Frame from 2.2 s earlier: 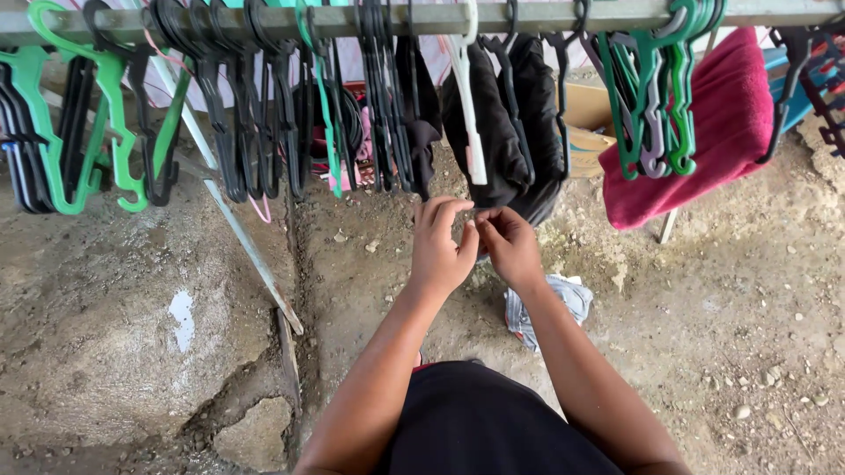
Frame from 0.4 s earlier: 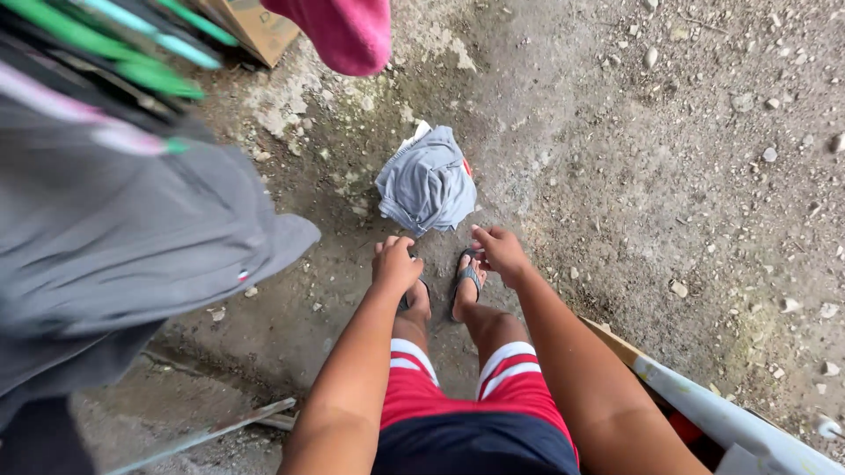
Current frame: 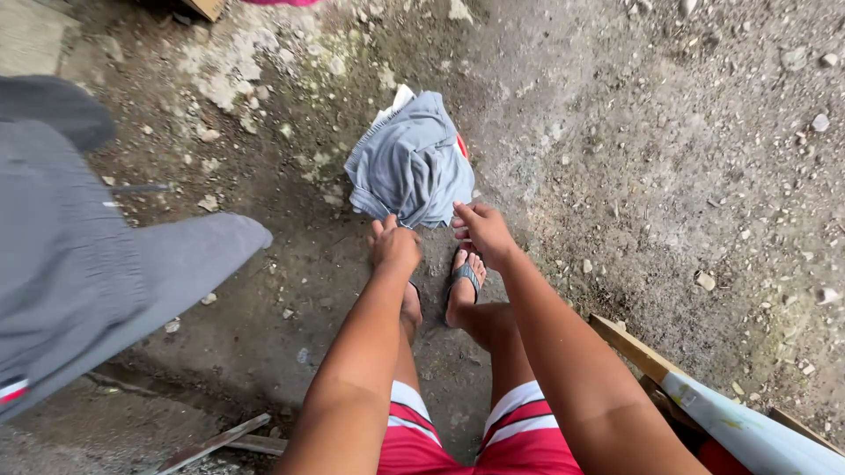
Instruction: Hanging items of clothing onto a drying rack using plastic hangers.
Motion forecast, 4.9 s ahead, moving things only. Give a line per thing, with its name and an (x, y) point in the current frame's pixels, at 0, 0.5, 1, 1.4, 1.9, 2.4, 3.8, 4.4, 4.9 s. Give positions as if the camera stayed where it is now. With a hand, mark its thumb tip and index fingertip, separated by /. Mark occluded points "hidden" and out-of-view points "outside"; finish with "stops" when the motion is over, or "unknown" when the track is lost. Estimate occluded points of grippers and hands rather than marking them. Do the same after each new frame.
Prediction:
gray shorts: (412, 165) (410, 165) (411, 177) (427, 183) (454, 224) (469, 375) (408, 470) outside outside
left hand: (417, 255)/(420, 240) (416, 248)/(404, 224) (425, 258)/(413, 229) (428, 252)/(412, 228) (470, 272)/(462, 249) outside/(481, 388) outside outside outside
right hand: (456, 203)/(456, 218) (463, 215)/(460, 226) (454, 212)/(453, 223) (466, 232)/(465, 243) (457, 297)/(483, 244) (486, 375)/(464, 360) outside outside outside

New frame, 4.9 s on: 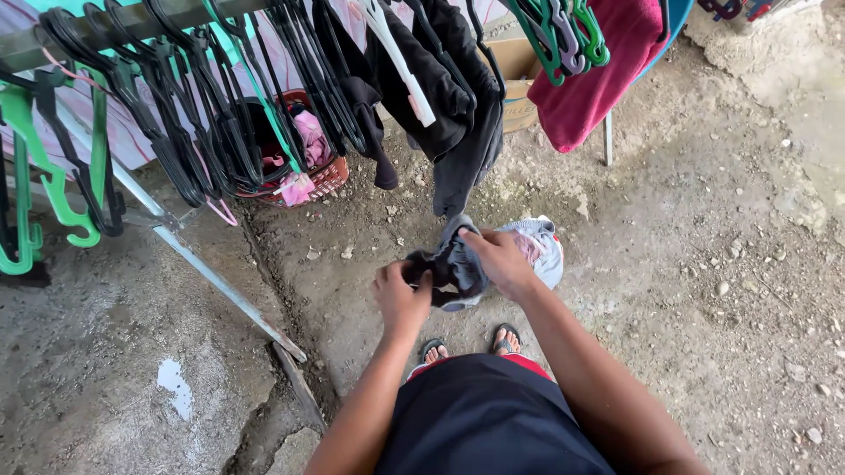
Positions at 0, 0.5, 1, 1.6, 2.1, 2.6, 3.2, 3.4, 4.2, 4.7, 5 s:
gray shorts: (449, 268) (422, 254) (408, 247) (456, 261) (443, 265) (445, 239) (437, 254) (441, 262) (461, 266) (458, 262) (439, 255)
left hand: (425, 274)/(409, 264) (429, 246)/(442, 241) (440, 247)/(453, 243) (445, 252)/(464, 249) (392, 243)/(456, 239) (385, 234)/(447, 220) (389, 242)/(424, 233) (383, 246)/(415, 235) (465, 298)/(456, 254) (395, 241)/(399, 240) (344, 253)/(337, 250)
right hand: (464, 233)/(457, 242) (426, 277)/(419, 257) (416, 281)/(420, 293) (470, 202)/(461, 210) (456, 236)/(450, 236) (467, 274)/(463, 281) (493, 234)/(463, 241) (506, 230)/(475, 233) (484, 232)/(466, 239) (518, 230)/(493, 226) (514, 224)/(483, 225)

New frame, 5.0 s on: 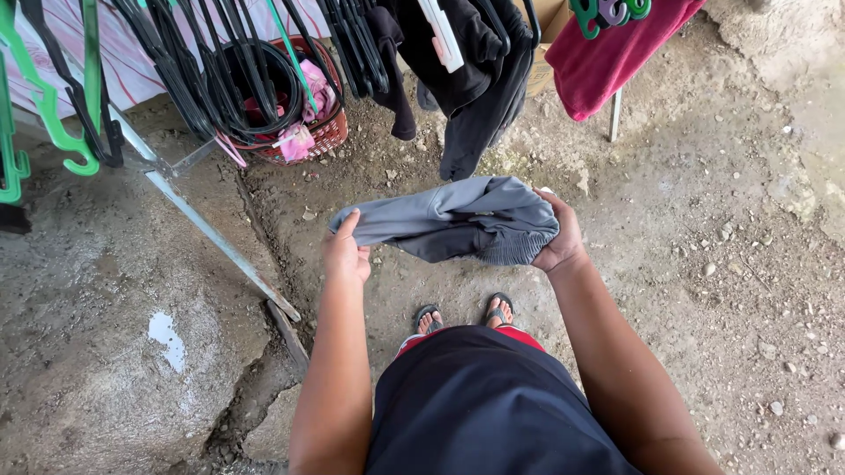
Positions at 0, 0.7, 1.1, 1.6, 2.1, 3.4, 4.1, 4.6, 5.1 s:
gray shorts: (456, 219) (483, 238) (482, 250) (542, 295) (565, 291) (584, 283) (623, 283) (612, 274) (579, 288)
left hand: (356, 212)/(349, 209) (423, 240)/(431, 226) (509, 245)/(517, 239) (565, 273)/(568, 262) (580, 292)/(580, 271) (525, 273)/(506, 270) (626, 310)/(585, 263) (607, 296)/(596, 262) (548, 261)/(555, 259)
right hand: (536, 191)/(504, 189) (513, 213)/(490, 211) (510, 249)/(499, 251) (571, 278)/(552, 284) (630, 264)/(595, 266) (653, 255)/(627, 254) (662, 258)/(617, 252) (632, 292)/(600, 260) (596, 330)/(588, 268)

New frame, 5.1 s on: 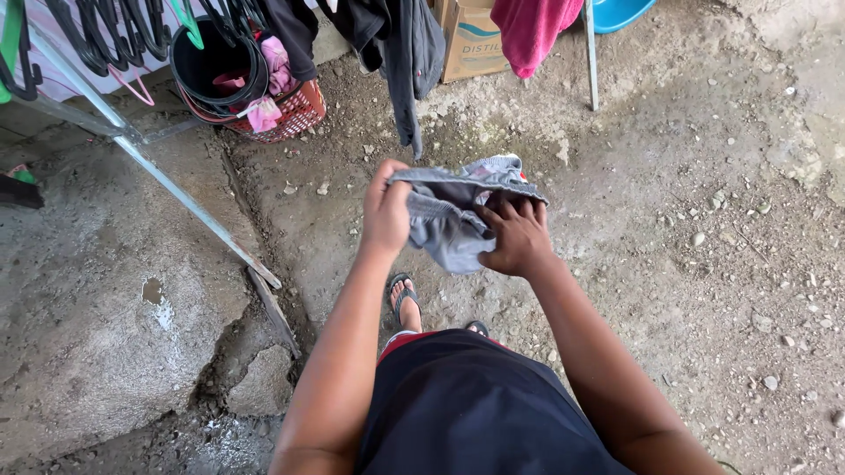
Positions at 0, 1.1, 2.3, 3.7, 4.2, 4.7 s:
gray shorts: (453, 215) (441, 220) (449, 196) (461, 43) (456, 43) (447, 45)
left hand: (406, 182)/(411, 180) (381, 195)/(379, 206) (378, 183)/(402, 152) (439, 67)/(460, 13) (433, 58)/(449, 6) (428, 63)/(443, 8)
right hand: (483, 260)/(478, 203) (521, 221)/(525, 215) (514, 168)/(532, 182) outside outside (477, 22)/(462, 19)

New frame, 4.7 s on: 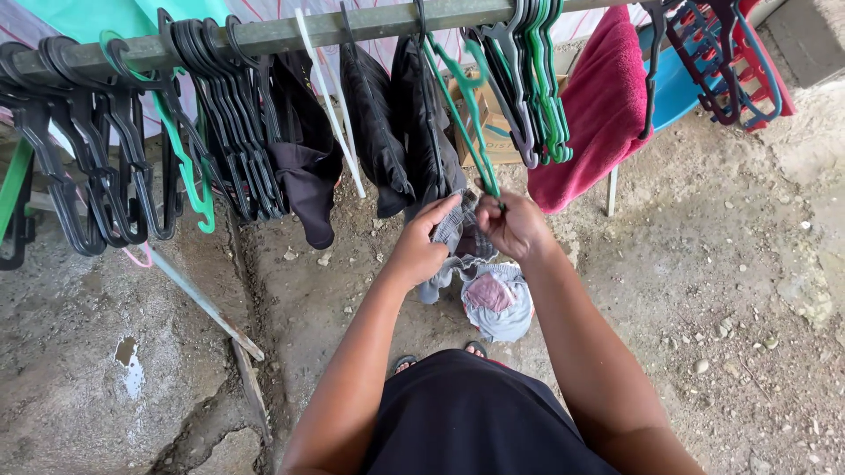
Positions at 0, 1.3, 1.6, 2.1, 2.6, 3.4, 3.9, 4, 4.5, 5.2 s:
gray shorts: (459, 235) (445, 327) (486, 347) (542, 456) (517, 444) (547, 427) (559, 445) (556, 449) (560, 448) (526, 439)
dark green plastic hanger: (469, 119) (516, 353) (544, 409) (573, 453) outside (557, 444) (541, 420) (537, 418) (540, 420) (565, 417)
left hand: (436, 249)/(460, 195) (438, 308)/(455, 276) (458, 350)/(499, 318) (542, 435)/(554, 424) (576, 468)/(584, 455) (523, 425)/(527, 415) (524, 416)/(531, 401) (520, 411)/(524, 397) (522, 419)/(529, 402) (486, 407)/(460, 399)
right hand: (495, 189)/(480, 183) (556, 410)/(558, 418) (586, 452)/(595, 460) (601, 469)/outside (537, 433)/(560, 421) (650, 430)/(641, 435) (605, 440)/(610, 429) (596, 446)/(599, 434) (606, 464)/(612, 436) (600, 446)/(604, 435)

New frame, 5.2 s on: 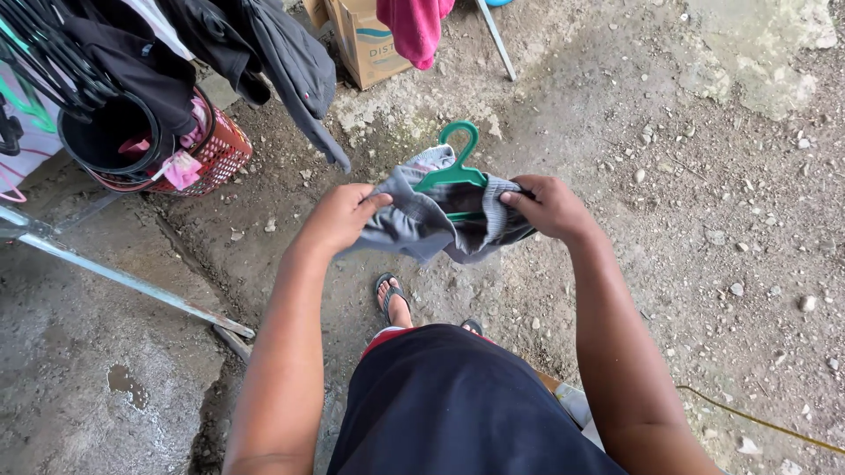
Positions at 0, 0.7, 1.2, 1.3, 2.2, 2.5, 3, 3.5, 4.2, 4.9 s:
gray shorts: (442, 220) (442, 215) (449, 209) (452, 211) (452, 212) (468, 216) (462, 217) (461, 213) (457, 223) (454, 221)
dark green plastic hanger: (453, 174) (457, 173) (460, 164) (466, 167) (466, 167) (449, 177) (440, 174) (441, 180) (424, 173) (417, 174)
left hand: (391, 200)/(375, 213) (398, 196)/(399, 195) (400, 196)/(404, 175) (419, 193)/(405, 184) (413, 220)/(388, 196) (461, 192)/(438, 168) (447, 187)/(425, 177) (455, 195)/(432, 172) (452, 178)/(444, 170) (439, 177)/(424, 175)
right hand: (503, 199)/(510, 195) (503, 190)/(509, 177) (508, 186)/(514, 174) (512, 185)/(519, 172) (518, 190)/(524, 180) (502, 201)/(508, 183) (538, 202)/(550, 157) (494, 192)/(502, 176) (496, 193)/(492, 176) (515, 201)/(518, 187)

